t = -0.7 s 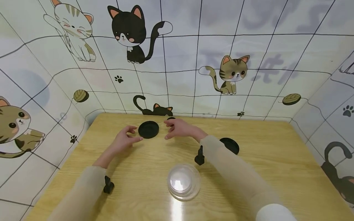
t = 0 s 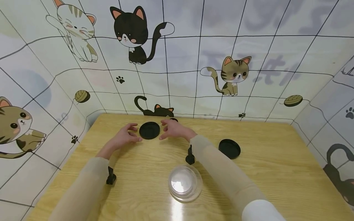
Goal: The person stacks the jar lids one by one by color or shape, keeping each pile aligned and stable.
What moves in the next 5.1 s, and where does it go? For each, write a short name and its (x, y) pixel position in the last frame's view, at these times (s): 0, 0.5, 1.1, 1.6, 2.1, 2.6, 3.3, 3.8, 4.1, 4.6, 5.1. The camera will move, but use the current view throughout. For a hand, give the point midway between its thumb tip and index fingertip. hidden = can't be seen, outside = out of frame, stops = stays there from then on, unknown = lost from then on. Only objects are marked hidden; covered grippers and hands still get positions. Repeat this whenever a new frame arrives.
large black jar lid: (149, 130) (149, 130) (150, 133) (151, 134) (167, 138) (190, 148) (218, 167) (224, 176) (225, 179) stops
left hand: (141, 132) (143, 132) (145, 134) (146, 136) (162, 140) (184, 149) (210, 165) (215, 172) (216, 175) stops
right hand: (161, 129) (161, 131) (160, 132) (160, 133) (178, 137) (202, 150) (232, 170) (238, 179) (239, 183) stops

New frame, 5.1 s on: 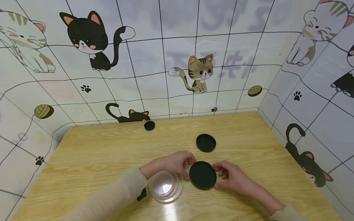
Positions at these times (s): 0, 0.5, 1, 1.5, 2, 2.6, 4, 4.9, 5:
medium black jar lid: (206, 143) (206, 143) (206, 143) (206, 143) (208, 143) (207, 145) (206, 151) (204, 173) (204, 173)
left hand: (194, 171) (195, 153) (200, 135) (202, 135) (202, 140) (202, 144) (202, 150) (199, 171) (198, 172)
right hand: (215, 176) (218, 163) (221, 142) (219, 141) (216, 143) (214, 146) (215, 150) (212, 173) (212, 173)

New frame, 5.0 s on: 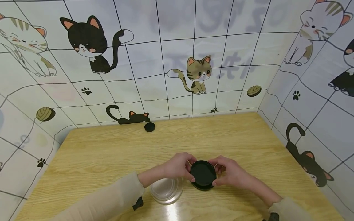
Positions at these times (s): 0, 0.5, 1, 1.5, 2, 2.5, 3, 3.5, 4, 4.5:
medium black jar lid: (203, 174) (203, 175) (203, 175) (195, 177) stops
left hand: (198, 172) (197, 175) (196, 174) (183, 154) (149, 132) (136, 127) (136, 123) (144, 125) (145, 126) (148, 129)
right hand: (212, 174) (211, 176) (210, 176) (205, 158) (179, 133) (161, 123) (156, 119) (156, 124) (155, 126) (155, 127)

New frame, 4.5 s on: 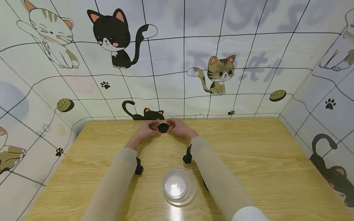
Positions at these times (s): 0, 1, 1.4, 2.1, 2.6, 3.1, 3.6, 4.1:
small black jar lid: (163, 128) (170, 131) (180, 133) (206, 154) (214, 169) (214, 177) (214, 180) (214, 181)
left hand: (162, 128) (170, 132) (180, 134) (204, 155) (212, 170) (211, 177) stops
right hand: (169, 126) (175, 132) (187, 135) (214, 157) (222, 172) (220, 178) (220, 180) (220, 182)

